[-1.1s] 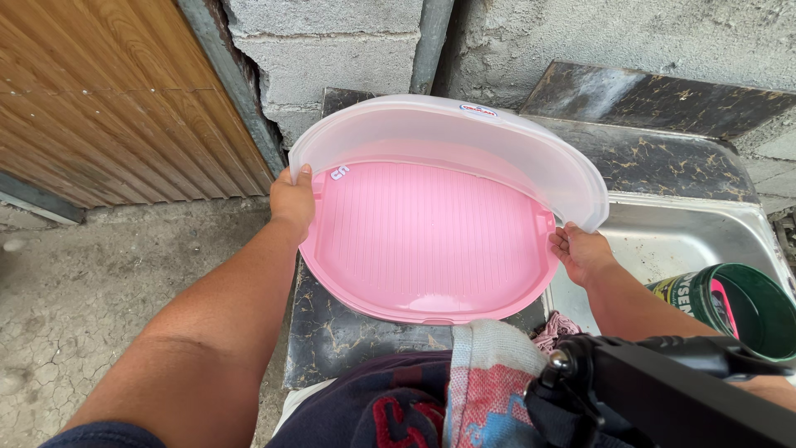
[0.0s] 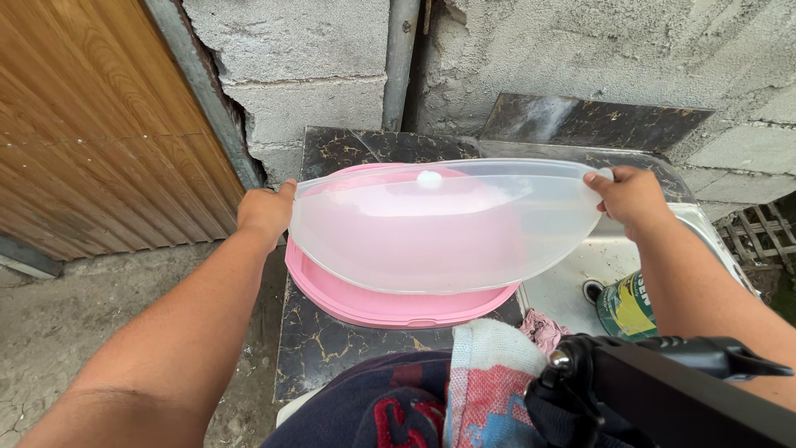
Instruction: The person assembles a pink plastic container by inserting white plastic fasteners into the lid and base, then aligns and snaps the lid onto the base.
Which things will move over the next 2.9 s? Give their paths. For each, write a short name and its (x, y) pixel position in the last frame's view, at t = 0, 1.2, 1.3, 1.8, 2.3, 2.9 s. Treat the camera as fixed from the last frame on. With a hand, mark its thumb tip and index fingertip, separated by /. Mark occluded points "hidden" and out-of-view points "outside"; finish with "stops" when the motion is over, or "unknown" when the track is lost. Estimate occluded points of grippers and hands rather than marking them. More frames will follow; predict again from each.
translucent plastic dome lid: (442, 227) (406, 242) (400, 244) (405, 219) (453, 216) (452, 201)
left hand: (293, 180)/(288, 208) (282, 278)/(281, 238) (289, 273)/(286, 237) (395, 172)/(384, 159) (463, 188)/(479, 181) (518, 188)/(517, 186)
right hand: (587, 178)/(594, 186) (472, 240)/(474, 215) (439, 246)/(435, 231) (383, 204)/(390, 199) (504, 186)/(482, 177) (521, 156)/(535, 112)

